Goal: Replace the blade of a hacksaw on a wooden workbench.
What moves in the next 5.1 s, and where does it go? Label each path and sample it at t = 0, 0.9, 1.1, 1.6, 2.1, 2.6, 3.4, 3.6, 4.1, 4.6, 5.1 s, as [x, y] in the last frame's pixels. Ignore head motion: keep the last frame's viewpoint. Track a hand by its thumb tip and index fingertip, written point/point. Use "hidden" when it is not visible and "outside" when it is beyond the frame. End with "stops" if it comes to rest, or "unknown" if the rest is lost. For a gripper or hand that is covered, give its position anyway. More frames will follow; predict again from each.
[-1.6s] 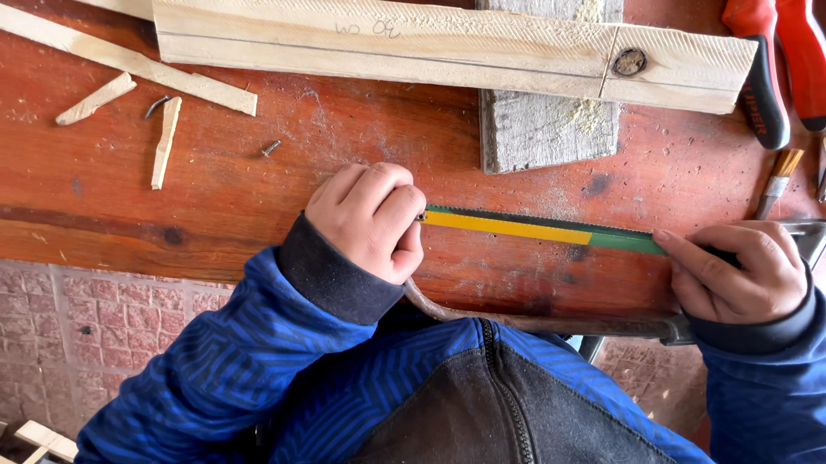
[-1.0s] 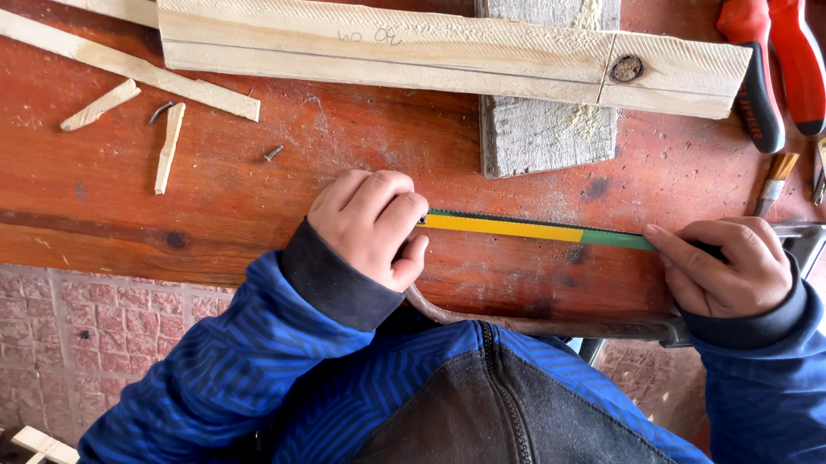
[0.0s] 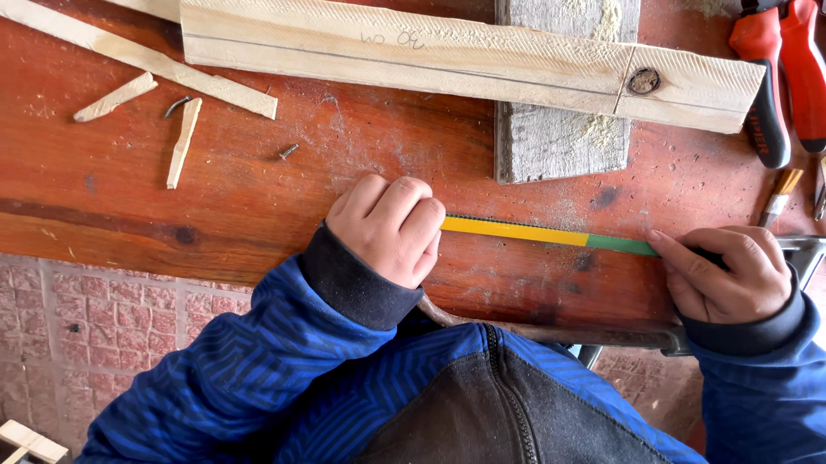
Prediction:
metal hacksaw frame: [574, 334] [571, 335] [570, 335] [576, 337] [577, 338] [571, 335] [571, 340] [572, 340] [566, 343] [540, 345] [503, 333]
bright yellow and green hacksaw blade: [576, 238] [574, 238] [576, 239] [578, 241] [581, 240] [579, 240] [575, 248] [575, 247] [577, 243] [554, 240] [513, 213]
worn green hacksaw blade with yellow tip: hidden hidden hidden hidden hidden hidden [561, 235] [565, 234] [568, 207] [532, 216] [568, 92]
small dark screw: [288, 151] [320, 174] [410, 226] hidden hidden hidden [421, 232] [424, 230] [425, 239] [390, 233] [340, 213]
left hand: [418, 223]/[423, 227] [302, 169]/[306, 167] [398, 214]/[403, 221] [415, 208]/[427, 235] [421, 206]/[422, 244] [437, 222]/[431, 218] [413, 241]/[406, 227] [416, 238]/[410, 226] [418, 245]/[410, 235] [382, 240]/[373, 228] [326, 217]/[329, 198]
right hand: [677, 251]/[657, 236] [683, 250]/[658, 236] [682, 249]/[659, 234] [682, 251]/[658, 235] [684, 251]/[660, 236] [686, 253]/[658, 237] [685, 264]/[661, 248] [666, 257]/[655, 237] [678, 237]/[669, 209] [651, 241]/[643, 217] [649, 209]/[655, 180]

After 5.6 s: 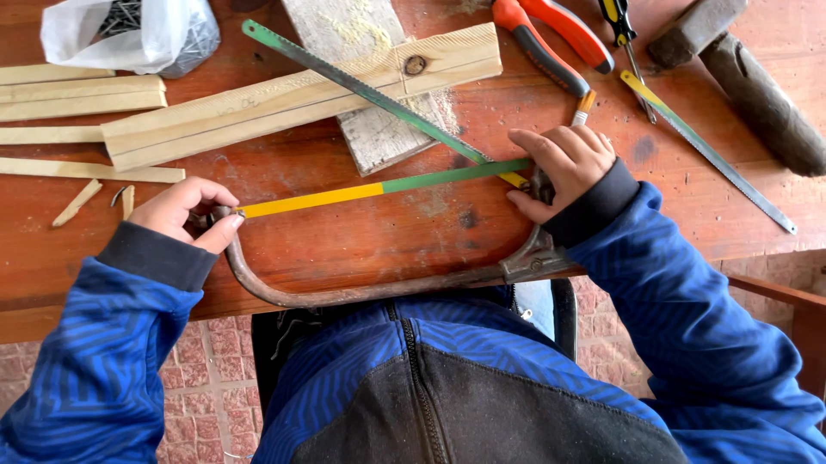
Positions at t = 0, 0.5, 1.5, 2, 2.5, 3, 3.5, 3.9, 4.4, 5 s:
metal hacksaw frame: [407, 286] [412, 286] [411, 287] [411, 289] [409, 290] [409, 284] [521, 262] stops
bright yellow and green hacksaw blade: [377, 188] [379, 196] [380, 194] [381, 199] [378, 205] [367, 193] stops
worn green hacksaw blade with yellow tip: [385, 103] [380, 107] [392, 111] [400, 117] [405, 123] [369, 102] stops
left hand: [236, 218]/[234, 206] [239, 222]/[237, 212] [233, 219]/[240, 215] [242, 225]/[236, 205] [227, 239]/[223, 205] [498, 205]/[505, 188] [495, 199]/[509, 191] [497, 198]/[505, 194] [494, 204]/[511, 186] [499, 204]/[511, 186]
right hand: [514, 193]/[514, 135] [570, 181]/[585, 143] [577, 211]/[624, 135] [587, 208]/[637, 138] [589, 208]/[642, 143] [573, 197]/[618, 126] [572, 194]/[615, 124] [555, 190]/[574, 140] [535, 173]/[529, 168] [476, 154]/[482, 155]

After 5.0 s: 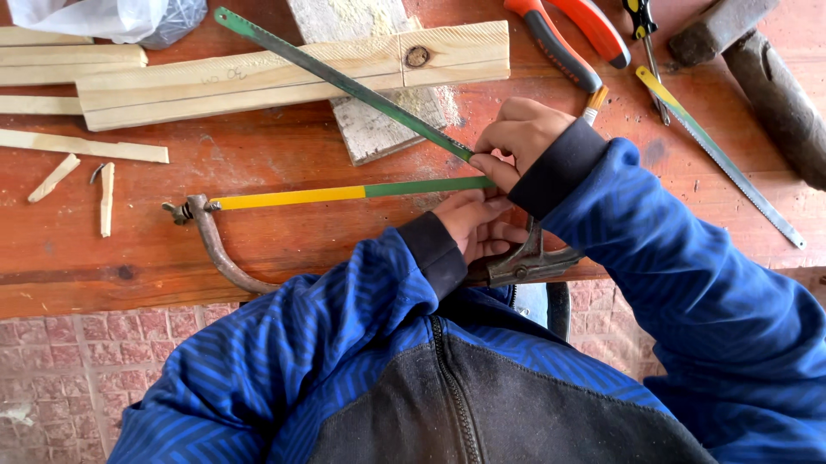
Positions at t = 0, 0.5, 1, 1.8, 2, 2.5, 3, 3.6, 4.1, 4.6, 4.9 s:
metal hacksaw frame: [516, 267] [515, 267] [516, 265] [517, 266] [518, 266] [523, 269] [542, 279] [538, 279] [539, 279] [549, 283] [556, 282]
bright yellow and green hacksaw blade: [363, 191] [361, 189] [360, 191] [361, 189] [362, 189] [375, 177] [408, 169] [404, 174] [398, 175] [441, 179] [404, 176]
worn green hacksaw blade with yellow tip: [361, 93] [407, 71] [365, 80] [433, 60] [437, 58] [468, 54] [531, 59] [535, 70] [535, 70] [535, 70] [522, 78]
left hand: [499, 204]/[513, 185] [504, 206]/[516, 186] [504, 207]/[509, 186] [498, 199]/[511, 183] [496, 198]/[508, 183] [509, 204]/[518, 183] [548, 216]/[550, 195] [528, 220]/[546, 207] [517, 221]/[533, 211] [565, 213]/[591, 185] [564, 206]/[579, 190]
right hand: [478, 153]/[484, 154] [482, 143]/[489, 145] [465, 146]/[474, 149] [490, 135]/[496, 138] [491, 138]/[497, 139] [511, 136]/[516, 138] [559, 140]/[564, 147] [615, 152]/[623, 143] [606, 207]/[640, 170] [620, 196]/[651, 175] [629, 197]/[652, 181]

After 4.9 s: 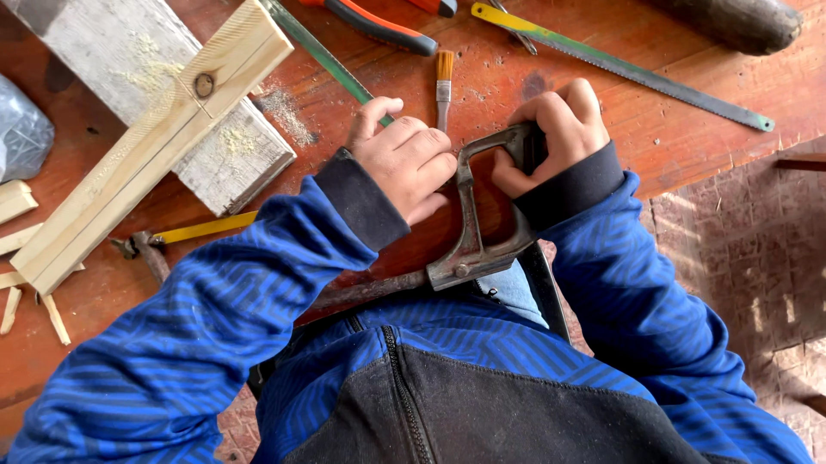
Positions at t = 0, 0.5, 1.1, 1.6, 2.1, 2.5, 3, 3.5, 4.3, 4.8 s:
bright yellow and green hacksaw blade: [245, 220] [250, 220] [248, 220] [249, 217] [253, 216] [418, 182] [400, 187] [402, 188] [403, 196] [404, 198]
worn green hacksaw blade with yellow tip: [338, 72] [283, 98] [271, 107] [266, 122] [267, 126] [269, 126] [266, 128] [267, 129] [267, 133] [269, 137]
left hand: [443, 183]/[444, 165] [454, 176]/[441, 173] [439, 152]/[439, 173] [441, 155]/[441, 171] [439, 162]/[435, 178] [417, 154]/[396, 149] [408, 173]/[379, 164] [404, 170]/[375, 164] stops

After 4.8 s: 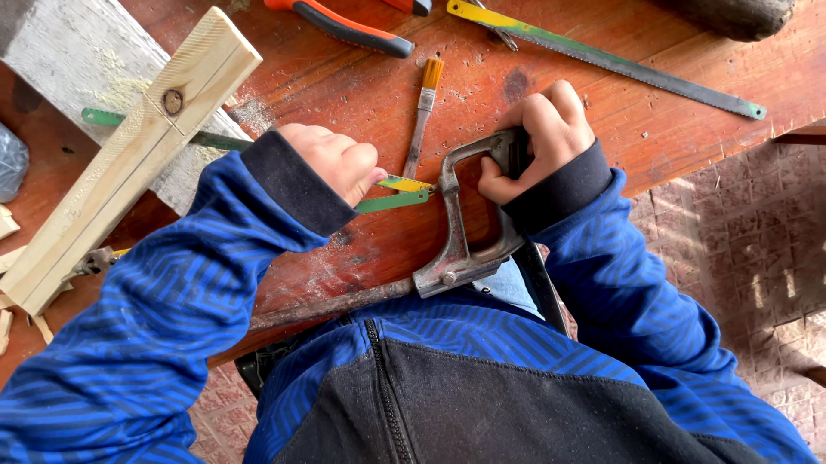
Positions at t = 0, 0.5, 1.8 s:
bright yellow and green hacksaw blade: [385, 202] [382, 210] [348, 246]
worn green hacksaw blade with yellow tip: [243, 146] [242, 153] [221, 188]
pale wooden plank with a knot, marked 30 cm: [132, 160] [133, 155] [127, 193]
left hand: [381, 172]/[352, 175] [380, 172]/[349, 177] [348, 171]/[323, 194]

